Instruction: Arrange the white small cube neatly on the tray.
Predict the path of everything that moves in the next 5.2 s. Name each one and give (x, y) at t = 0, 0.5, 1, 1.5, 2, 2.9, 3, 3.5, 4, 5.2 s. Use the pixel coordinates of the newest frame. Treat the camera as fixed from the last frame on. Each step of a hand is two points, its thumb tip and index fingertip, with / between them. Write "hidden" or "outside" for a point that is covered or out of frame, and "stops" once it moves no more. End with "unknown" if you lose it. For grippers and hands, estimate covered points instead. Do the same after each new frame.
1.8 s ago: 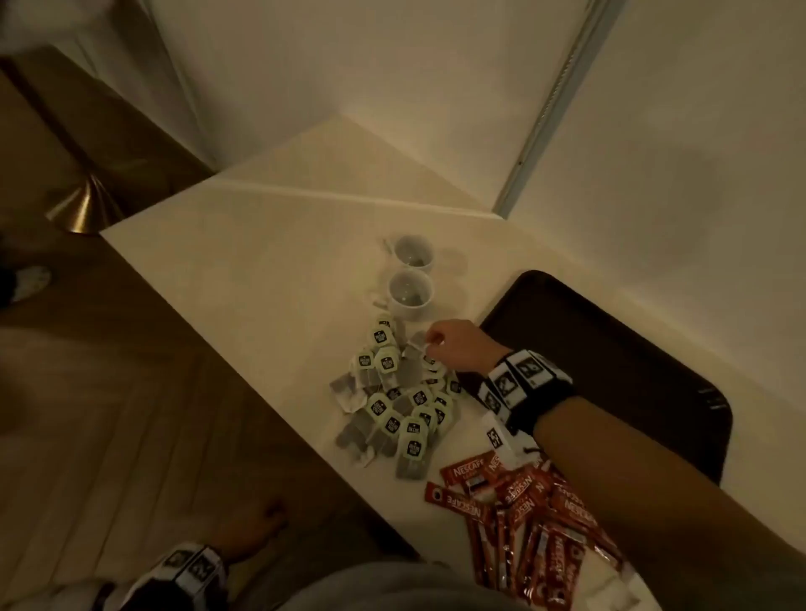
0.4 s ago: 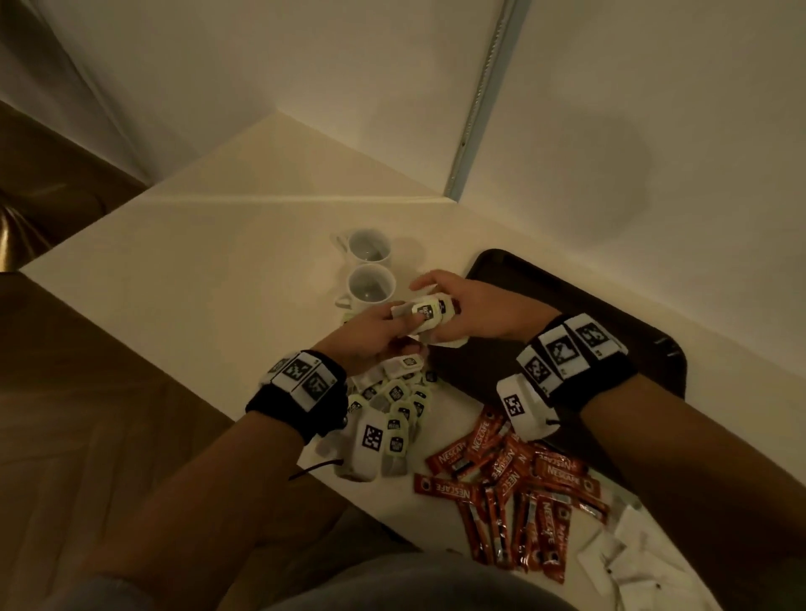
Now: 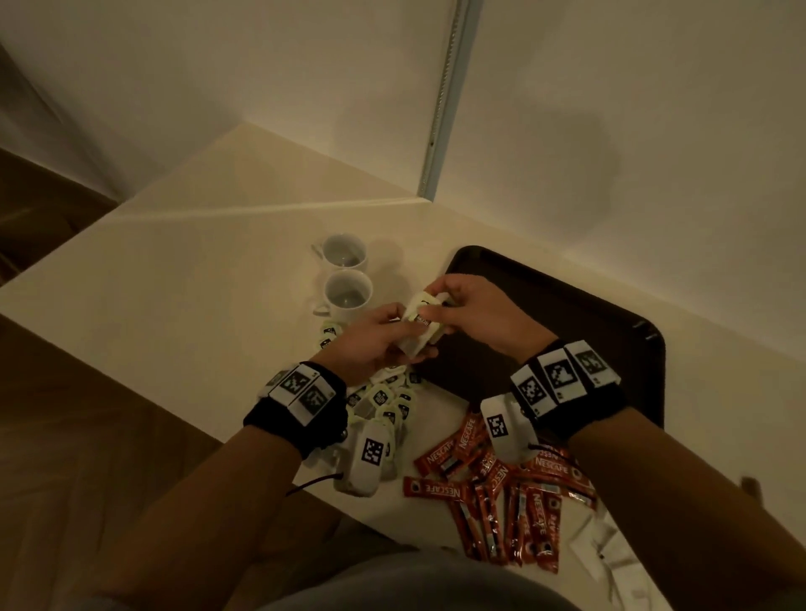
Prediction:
white tea bag with green tag: (422, 321) (430, 314) (455, 301) (476, 260) (474, 257) stops
white tea bag with green tag: hidden hidden hidden (410, 292) (404, 288) (439, 269) (443, 271) (493, 269) (494, 265) (493, 263)
white tea bag with green tag: hidden hidden hidden hidden hidden (417, 259) (421, 262) (419, 283) (429, 287) (498, 284)
left hand: (427, 326)/(429, 323) (444, 289)/(461, 300) (451, 269)/(472, 297) (411, 278)/(428, 284) (404, 280)/(420, 281) (438, 262)/(443, 261) (440, 266)/(445, 265) (420, 279)/(431, 275) (431, 288)/(439, 283) (409, 292)/(418, 287)
right hand: (420, 310)/(420, 300) (436, 302)/(441, 282) (456, 293)/(456, 283) (487, 251)/(485, 248) (483, 248)/(485, 248) (437, 261)/(434, 259) (447, 259)/(441, 259) (499, 261)/(503, 262) (501, 259)/(504, 257) (501, 272)/(503, 272)

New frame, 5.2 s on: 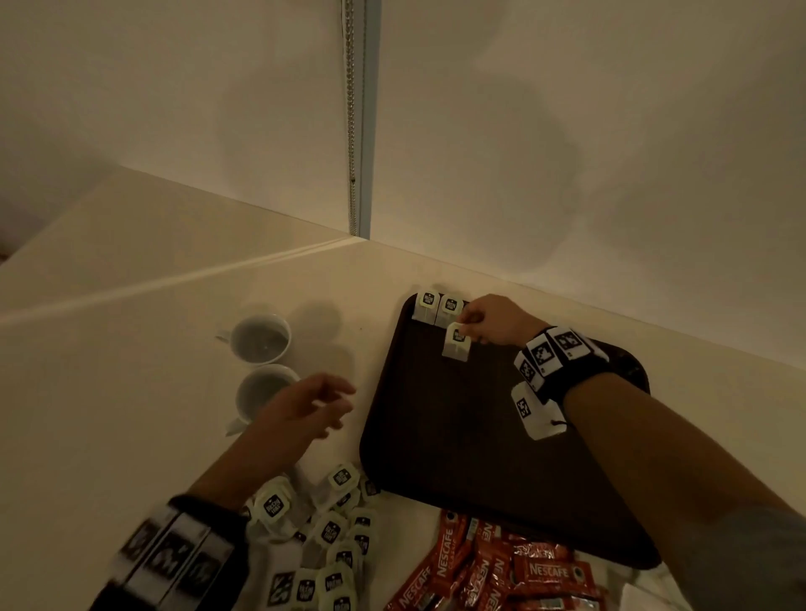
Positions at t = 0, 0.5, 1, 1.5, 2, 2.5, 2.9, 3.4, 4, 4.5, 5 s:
white tea bag with green tag: (457, 341) (473, 319) stops
left hand: (343, 403)/(354, 394) (240, 542)/(254, 533) (238, 535)/(257, 522) (229, 547)/(241, 533) (223, 556)/(236, 540) (224, 572)/(239, 555) (251, 558)/(254, 521) (236, 544)/(235, 522) (211, 521)/(204, 506) (222, 501)/(214, 488) (193, 499)/(189, 494)
right hand: (459, 328)/(460, 325) (479, 306)/(481, 303) (483, 299)/(483, 297) (442, 327)/(439, 285) (460, 336)/(463, 287) (468, 339)/(470, 297) (406, 375)/(405, 329) (270, 517)/(302, 474) (270, 527)/(273, 477) (265, 512)/(275, 473) (268, 508)/(274, 503)

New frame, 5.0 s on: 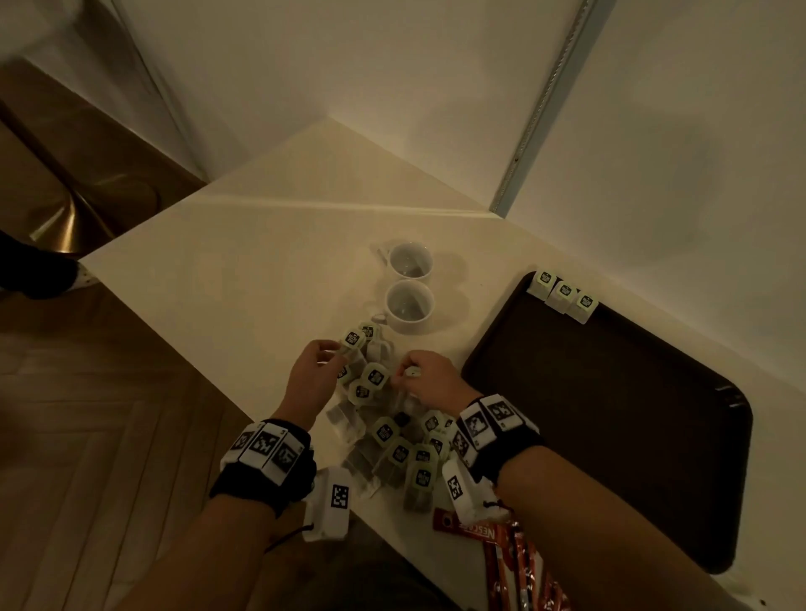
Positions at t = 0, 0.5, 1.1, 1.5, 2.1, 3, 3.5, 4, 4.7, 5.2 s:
white tea bag with green tag: hidden hidden (460, 328) (495, 314) (546, 278) (541, 311) (535, 294) stops
white tea bag with green tag: hidden hidden hidden hidden (500, 278) (461, 322) (477, 329) (515, 285) (567, 242) (557, 312)
white tea bag with green tag: hidden hidden hidden hidden hidden hidden (473, 307) (500, 272) (512, 261) (507, 268)
left hand: (348, 348)/(343, 346) (390, 329)/(410, 318) (461, 285)/(493, 313) (490, 260)/(531, 301) (552, 296)/(543, 280) (464, 316)/(483, 317) (483, 326)/(489, 321) (519, 285)/(518, 284) (512, 262)/(517, 262) (499, 279)/(507, 274)
right hand: (391, 379)/(396, 378) (423, 339)/(424, 335) (458, 340)/(459, 296) (501, 308)/(515, 283) (552, 262)/(552, 258) (553, 299)/(553, 300) (548, 282)/(548, 284) (518, 272)/(514, 270) (581, 229)/(572, 221) (570, 302)/(568, 303)

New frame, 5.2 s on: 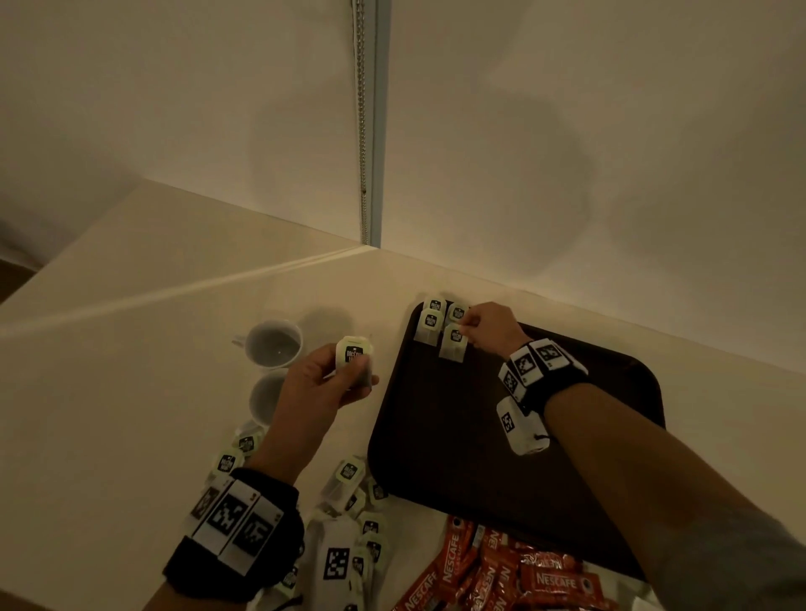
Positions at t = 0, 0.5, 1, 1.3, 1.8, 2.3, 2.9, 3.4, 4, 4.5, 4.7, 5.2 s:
white tea bag with green tag: (355, 359) (370, 339) (382, 289) (374, 288) (434, 291) (479, 355) (477, 342) stops
left hand: (361, 359)/(368, 350) (371, 334)/(381, 329) (415, 302)/(421, 290) (415, 286)/(417, 286) (408, 344)/(407, 311) (290, 437)/(303, 429) (226, 478)/(248, 469) (211, 535)/(224, 532) (299, 599)/(273, 527) (312, 566)/(281, 511) (285, 547)/(255, 509) (239, 472)/(299, 457)
right hand: (462, 329)/(462, 329) (406, 285)/(402, 287) (370, 266)/(372, 263) (361, 264)/(364, 258) (443, 274)/(441, 271) (488, 343)/(491, 344) (488, 324)/(495, 322) (337, 568)/(307, 483) (324, 535)/(313, 522) (290, 547)/(280, 517) (291, 527)/(288, 512) (254, 527)/(244, 481)

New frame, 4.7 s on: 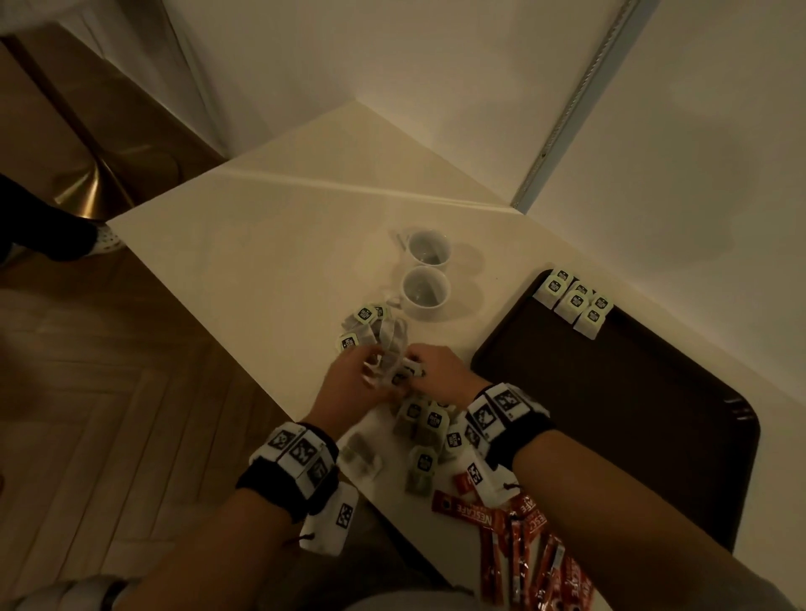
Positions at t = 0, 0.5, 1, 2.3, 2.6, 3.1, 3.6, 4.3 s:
white tea bag with green tag: hidden (410, 348) (453, 327) (574, 245) (551, 310) (545, 301) (557, 291) (557, 291)
white tea bag with green tag: hidden hidden hidden (511, 252) (484, 289) (484, 300) (495, 295) (550, 229)
white tea bag with green tag: hidden hidden hidden hidden (496, 302) (500, 307) (510, 305) (512, 237)
left hand: (401, 388)/(387, 354) (417, 303)/(450, 319) (450, 277)/(489, 305) (539, 261)/(543, 254) (496, 287)/(508, 289) (494, 282)/(504, 295) (484, 250)/(519, 294) (548, 248)/(556, 235)
right hand: (406, 380)/(405, 371) (412, 345)/(408, 317) (453, 329)/(467, 311) (576, 227)/(581, 222) (561, 303)/(558, 299) (558, 291)/(557, 291) (541, 257)/(543, 253) (546, 216)/(550, 212)

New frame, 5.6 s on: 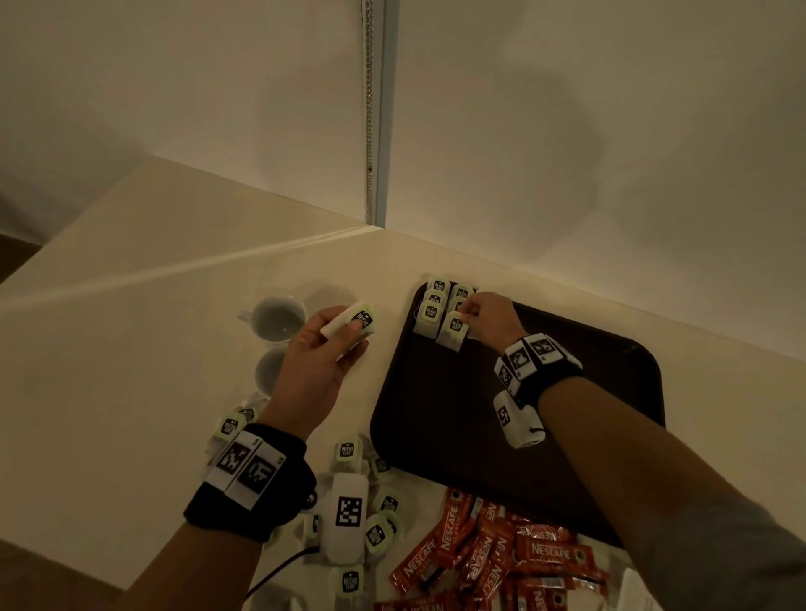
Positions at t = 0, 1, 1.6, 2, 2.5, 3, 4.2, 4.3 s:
white tea bag with green tag: (349, 324) (388, 293) (407, 309) (464, 335) (479, 340) (477, 337) (465, 361) (465, 361)
left hand: (356, 322)/(352, 312) (418, 301)/(420, 289) (421, 319)/(426, 306) (359, 373)/(366, 363) (252, 506)/(262, 493) (225, 507)/(242, 498) (319, 520)/(299, 501) (319, 515)/(299, 498)
right hand: (461, 315)/(460, 315) (371, 295)/(378, 285) (386, 283)/(385, 278) (473, 321)/(467, 314) (488, 327)/(487, 324) (487, 323)/(488, 318) (336, 515)/(325, 487) (333, 512)/(323, 490)

